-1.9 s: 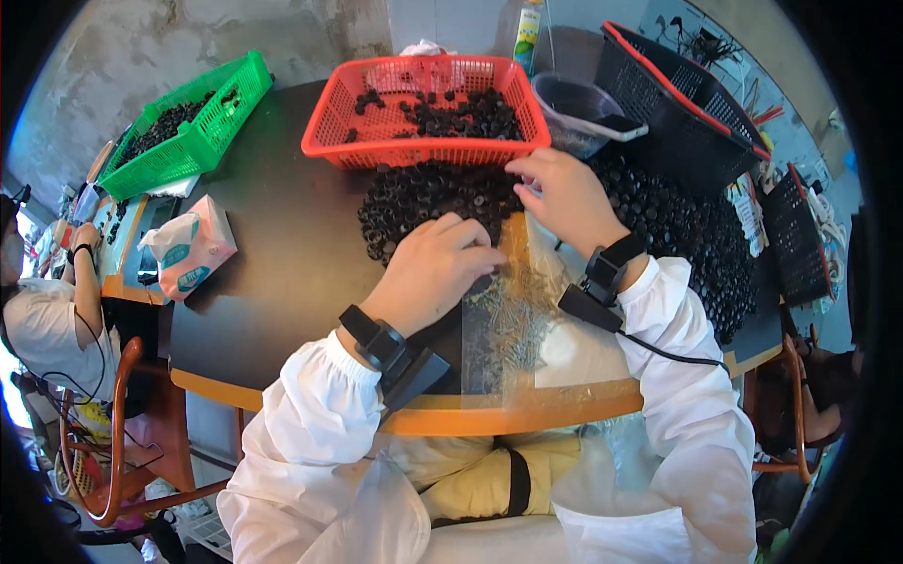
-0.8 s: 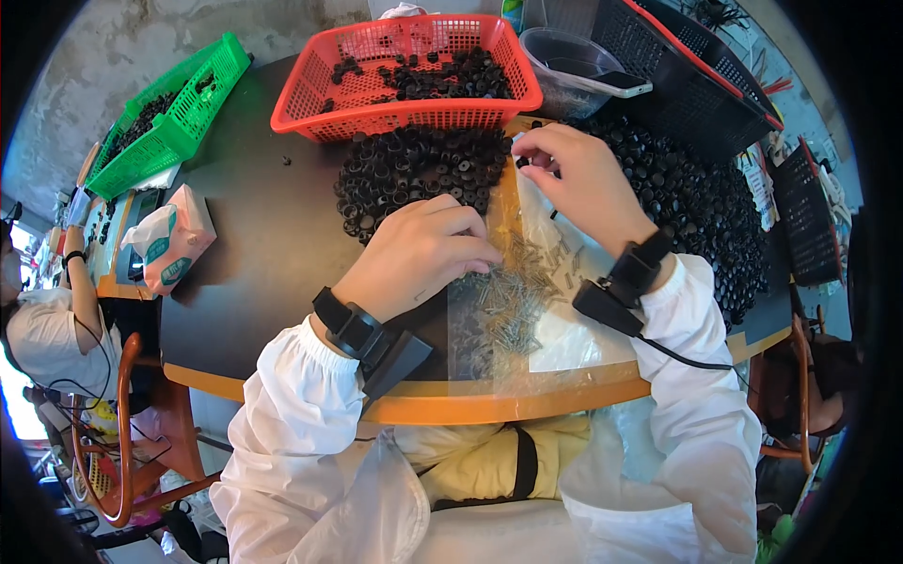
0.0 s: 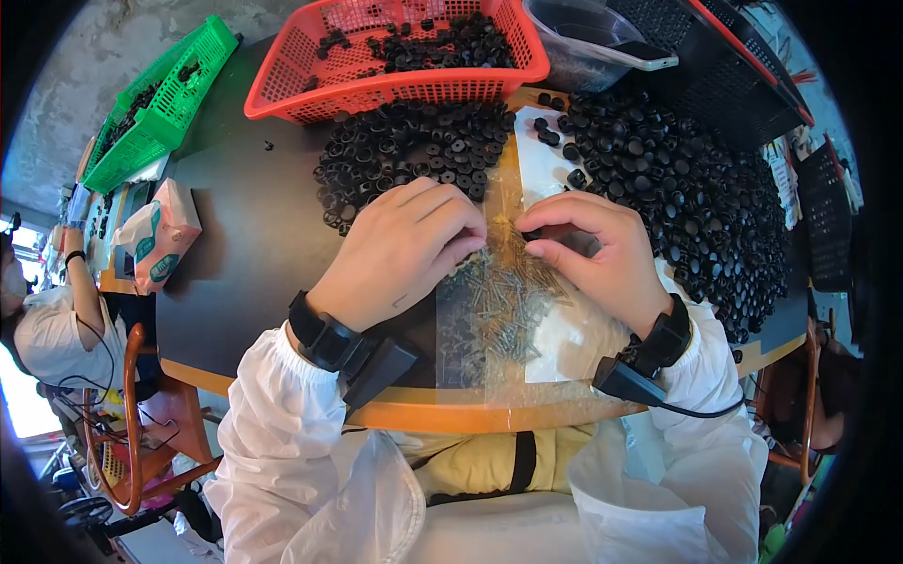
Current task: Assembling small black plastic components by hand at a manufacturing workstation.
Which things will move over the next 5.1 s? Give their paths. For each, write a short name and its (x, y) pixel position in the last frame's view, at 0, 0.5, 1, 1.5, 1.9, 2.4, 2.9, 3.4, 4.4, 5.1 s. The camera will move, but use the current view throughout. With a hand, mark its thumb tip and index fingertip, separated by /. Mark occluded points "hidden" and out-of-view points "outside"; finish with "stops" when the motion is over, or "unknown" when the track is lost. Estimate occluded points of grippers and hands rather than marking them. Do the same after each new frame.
small black plastic cap: (532, 234) (526, 251) (529, 239) (526, 227) (539, 235) (533, 243) (527, 241) (566, 217) (512, 251) (512, 256)
thin metal pin: hidden hidden (506, 237) (506, 225) (516, 237) (512, 242) (509, 247) (555, 241) hidden hidden
left hand: (468, 246)/(471, 234) (484, 249)/(483, 234) (479, 238)/(474, 225) (492, 234)/(486, 219) (495, 251)/(502, 224) (492, 257)/(503, 239) (498, 261)/(489, 225) (346, 212)/(314, 208) (485, 272)/(496, 236) (489, 279)/(479, 236)
right hand: (535, 249)/(525, 218) (518, 264)/(519, 244) (519, 260)/(521, 239) (526, 250)/(518, 219) (540, 249)/(534, 216) (527, 259)/(529, 232) (529, 262)/(520, 225) (570, 226)/(552, 201) (518, 270)/(522, 235) (518, 273)/(519, 243)

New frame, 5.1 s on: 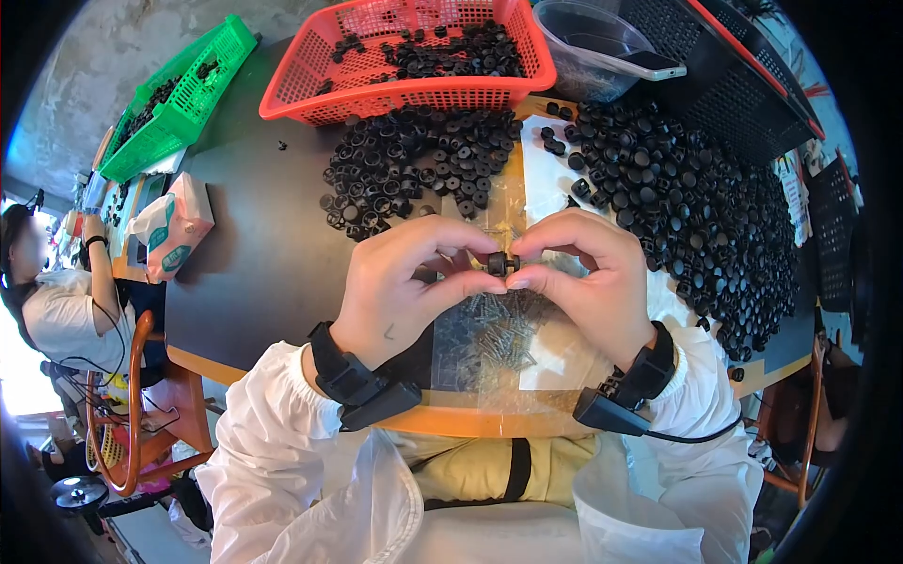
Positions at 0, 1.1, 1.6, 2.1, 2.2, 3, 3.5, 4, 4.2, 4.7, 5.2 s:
small black plastic cap: (512, 264) (511, 279) (517, 301) (543, 233) hidden hidden hidden hidden hidden hidden hidden
round black plastic shell: (497, 264) (498, 273) (509, 300) (538, 233) hidden hidden hidden hidden hidden hidden hidden
small black plastic cap: hidden hidden hidden hidden hidden (482, 218) (482, 218) (494, 212) (497, 207) (536, 224) (537, 244)
left hand: (489, 285)/(481, 243) (494, 296)/(489, 251) (496, 296)/(491, 287) (437, 236)/(439, 209) (325, 166)/(323, 156) (375, 245)/(374, 214) (427, 261)/(435, 226) (386, 243)/(375, 218) (384, 223)/(374, 202) (425, 230)/(426, 215) (467, 309)/(478, 285)
right hand: (517, 281)/(519, 251) (507, 301)/(488, 241) (518, 307)/(488, 286) (547, 253)/(546, 224) (614, 180)/(616, 151) (491, 229)/(485, 205) (494, 232)/(489, 212) (497, 228)/(495, 205) (506, 228)/(504, 204) (544, 236)/(533, 216) (546, 255)/(533, 236)

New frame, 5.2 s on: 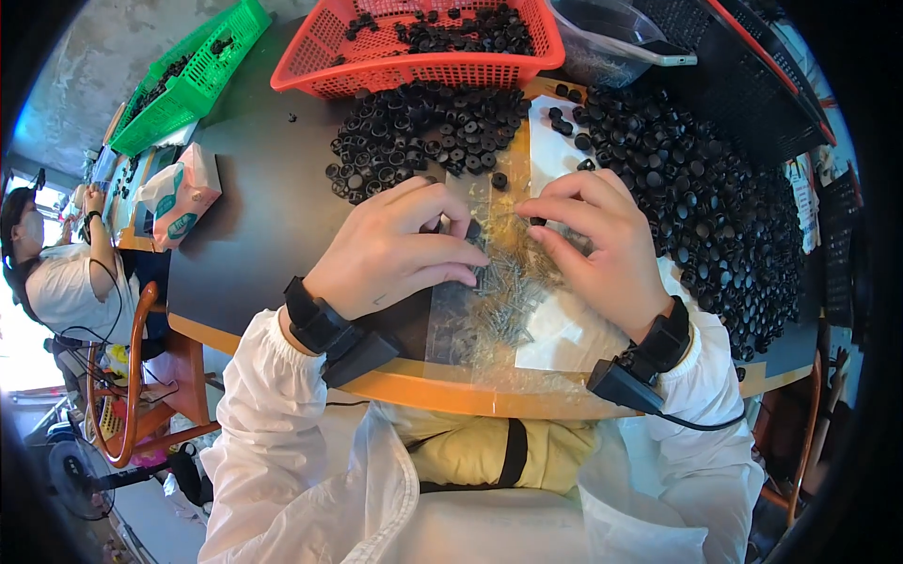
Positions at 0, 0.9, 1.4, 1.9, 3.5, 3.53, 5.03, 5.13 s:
small black plastic cap: (538, 220) (528, 224) (513, 253) (523, 243) (552, 194) (549, 198) (515, 240) (516, 241)
round black plastic shell: hidden (477, 220) (477, 220) (477, 220) (478, 217) (479, 213) (496, 239) (497, 238)
thin metal pin: hidden hidden (496, 255) (500, 244) (558, 221) (555, 224) hidden hidden
left hand: (464, 283)/(476, 258) (475, 307)/(486, 291) (481, 265)/(479, 249) (475, 250)/(477, 232) (463, 237)/(472, 200) (466, 238)/(474, 200) (483, 262)/(490, 220) (484, 261)/(492, 218)
right hand: (546, 232)/(533, 211) (536, 241)/(521, 203) (511, 267)/(513, 247) (521, 258)/(518, 219) (565, 187)/(553, 168) (561, 193)/(548, 176) (516, 258)/(518, 227) (516, 259)/(519, 227)

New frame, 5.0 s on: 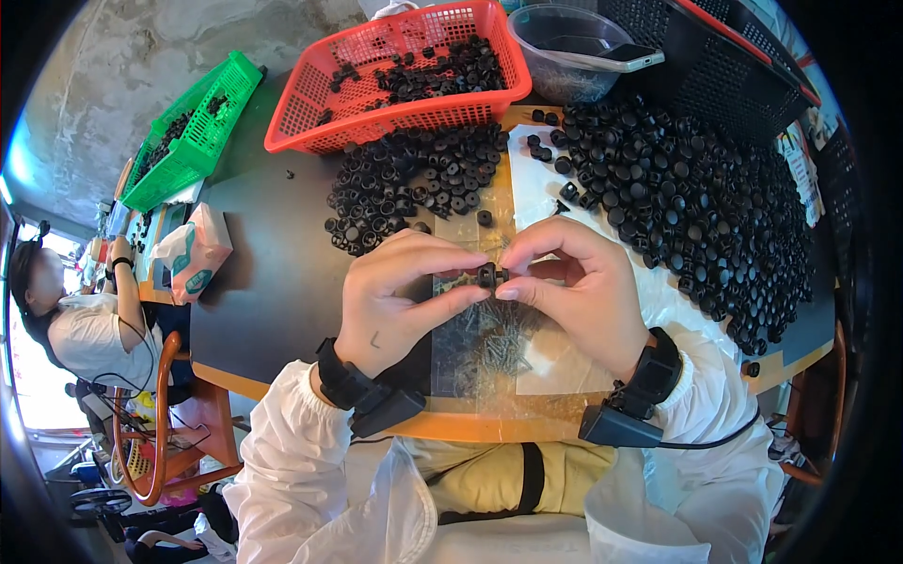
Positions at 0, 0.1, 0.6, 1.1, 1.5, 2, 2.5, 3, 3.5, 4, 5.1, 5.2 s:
small black plastic cap: (502, 275) (503, 276) (502, 280) (501, 310) hidden hidden hidden hidden hidden hidden hidden hidden
round black plastic shell: (487, 275) (488, 274) (490, 279) (492, 313) hidden hidden hidden hidden hidden hidden hidden hidden
small black plastic cap: (484, 217) (484, 217) (484, 217) (484, 217) (484, 217) (484, 217) (492, 209) (511, 267) (500, 283) (495, 282) stops
left hand: (477, 298)/(478, 258) (478, 297)/(480, 256) (473, 297)/(476, 257) (487, 333)/(496, 291) (475, 335)/(495, 304) (381, 220)/(382, 206) (458, 291)/(465, 271) (465, 286)/(464, 271) (474, 293)/(479, 276) (470, 288)/(472, 269) (472, 304)/(477, 283) (469, 302)/(474, 283)
right hand: (505, 292)/(504, 263) (506, 293)/(504, 263) (505, 288)/(492, 251) (497, 327)/(475, 296) (505, 333)/(483, 307) (649, 147)/(653, 116) (501, 225)/(500, 203) (518, 282)/(515, 251) (511, 300)/(511, 267) (500, 303)/(503, 269) (504, 292)/(486, 274) (503, 291)/(484, 274)

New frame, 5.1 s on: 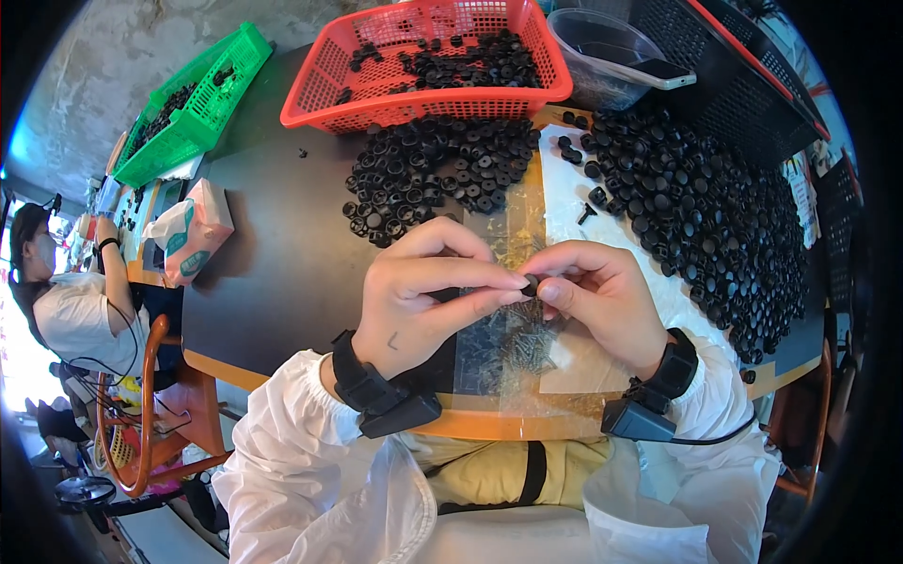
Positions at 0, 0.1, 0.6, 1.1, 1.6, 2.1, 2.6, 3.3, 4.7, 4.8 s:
small black plastic cap: (529, 286) (528, 286) (525, 285) (531, 290) (536, 287) (530, 289) (532, 287) (558, 257) (551, 286) (550, 287)
round black plastic shell: hidden hidden hidden hidden hidden hidden hidden (417, 215) (533, 295) (534, 294)
left hand: (502, 300)/(513, 281) (500, 299)/(510, 280) (499, 291)/(505, 272) (500, 303)/(511, 283) (504, 303)/(519, 281) (497, 290)/(506, 274) (509, 300)/(518, 269) (416, 227)/(419, 202) (524, 323)/(525, 273) (524, 323)/(525, 274)
right hand: (536, 290)/(518, 271) (535, 290)/(515, 272) (532, 292)/(514, 270) (527, 305)/(524, 274) (529, 301)/(531, 275) (521, 300)/(528, 271) (531, 294)/(529, 271) (558, 259)/(555, 242) (541, 318)/(556, 277) (540, 317)/(555, 278)

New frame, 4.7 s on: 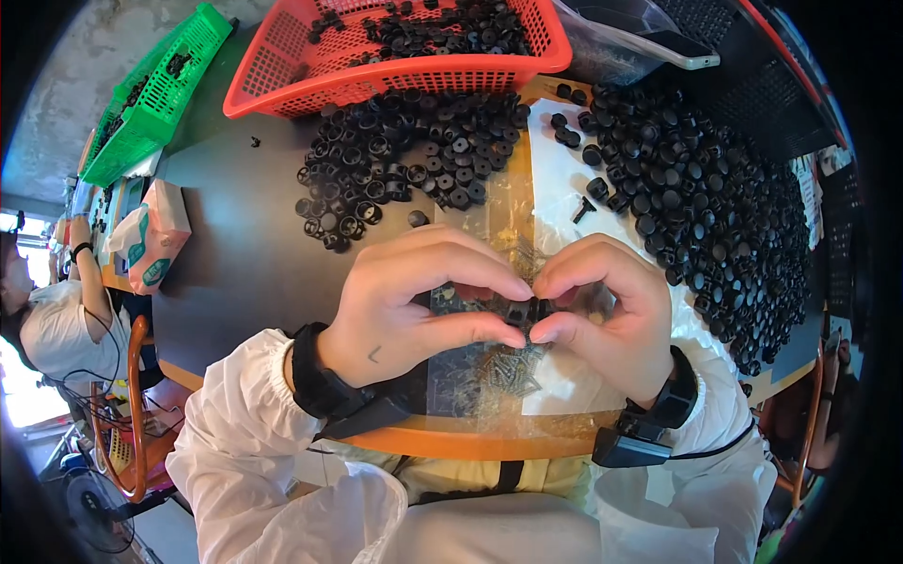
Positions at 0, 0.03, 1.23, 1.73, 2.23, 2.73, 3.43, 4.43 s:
small black plastic cap: (539, 309) (538, 309) (541, 316) (535, 332) (535, 345) (570, 264) hidden hidden
round black plastic shell: (518, 313) (519, 312) (523, 311) (518, 328) (524, 346) (561, 263) hidden hidden
small black plastic cap: hidden hidden hidden hidden hidden hidden (523, 137) (529, 266)
left hand: (506, 344)/(508, 289) (506, 344)/(508, 289) (517, 350)/(517, 288) (507, 370)/(517, 304) (476, 355)/(518, 327) (524, 361)/(543, 275) (462, 251)/(456, 240) (468, 278)/(462, 253)
right hand: (526, 338)/(545, 292) (526, 337)/(545, 291) (539, 333)/(541, 281) (532, 342)/(505, 302) (534, 344)/(510, 318) (563, 289)/(565, 241) (532, 147)/(525, 128) (524, 288)/(537, 252)

